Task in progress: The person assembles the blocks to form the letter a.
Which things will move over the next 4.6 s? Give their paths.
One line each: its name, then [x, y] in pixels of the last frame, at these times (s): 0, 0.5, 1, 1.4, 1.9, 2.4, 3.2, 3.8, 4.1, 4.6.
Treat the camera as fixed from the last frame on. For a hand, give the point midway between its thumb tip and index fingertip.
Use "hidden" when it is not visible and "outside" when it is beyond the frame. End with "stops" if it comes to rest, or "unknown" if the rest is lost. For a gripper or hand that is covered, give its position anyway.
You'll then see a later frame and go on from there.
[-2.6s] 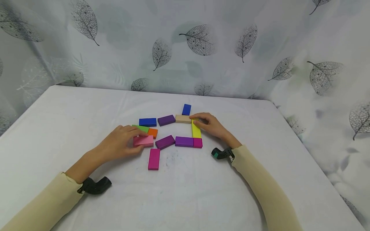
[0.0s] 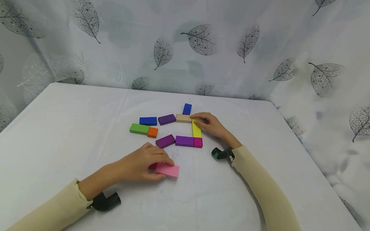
left hand: [170, 173] [170, 177] [170, 178] [170, 178] [171, 178] [169, 172] [158, 149] [145, 135] [142, 134] [140, 134]

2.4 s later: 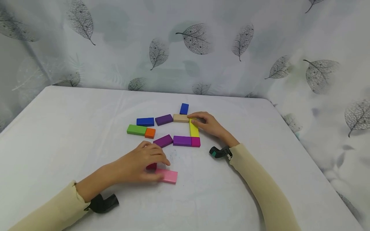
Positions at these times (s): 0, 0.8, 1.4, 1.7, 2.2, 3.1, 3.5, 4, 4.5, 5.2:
green rectangular block: [136, 130] [136, 130] [136, 130] [137, 131] [135, 132] [136, 132] [140, 130] [149, 133] [158, 141] [173, 156]
left hand: [167, 172] [155, 149] [142, 136] [139, 135] [137, 135] [139, 133] [142, 133] [151, 137] [159, 144] [174, 160]

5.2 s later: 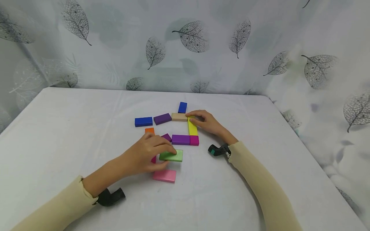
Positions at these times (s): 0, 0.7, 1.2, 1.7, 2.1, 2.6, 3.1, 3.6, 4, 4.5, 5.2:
green rectangular block: [171, 155] [184, 171] [188, 179] stops
left hand: [172, 159] [186, 174] [191, 182] [190, 182] [190, 181] [190, 183] [188, 173] [175, 149] [163, 128] [152, 120] [145, 122]

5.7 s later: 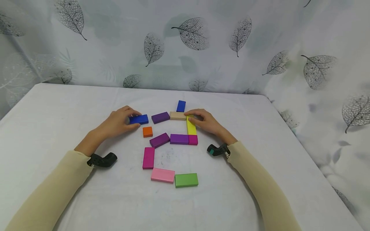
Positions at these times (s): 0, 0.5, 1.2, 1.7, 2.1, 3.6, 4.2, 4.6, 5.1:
blue rectangular block: [139, 119] [139, 116] [150, 117] [165, 124] [178, 131] [191, 154] [195, 157] [197, 158] [199, 156]
left hand: [141, 121] [141, 117] [152, 119] [167, 126] [180, 133] [190, 154] [194, 157] stops

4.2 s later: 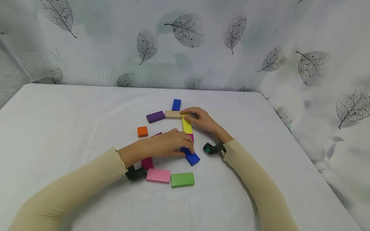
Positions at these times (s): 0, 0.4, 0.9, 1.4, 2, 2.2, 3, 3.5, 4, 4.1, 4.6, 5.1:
left hand: [190, 156] [192, 156] [192, 155] [174, 151] [152, 156] [149, 161] [146, 165] [142, 146] [144, 135] [143, 136] [142, 136] [144, 133]

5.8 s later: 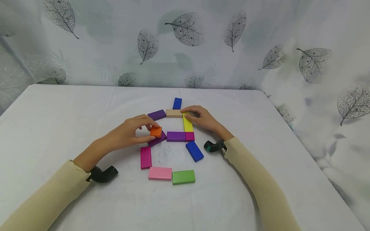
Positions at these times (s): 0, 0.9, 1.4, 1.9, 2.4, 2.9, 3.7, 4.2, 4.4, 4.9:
small orange square block: [156, 132] [180, 142] [196, 151] [201, 166] stops
left hand: [157, 134] [182, 144] [196, 154] [202, 168] [202, 170] [198, 163] [194, 157] [198, 167] [196, 169] [195, 162]

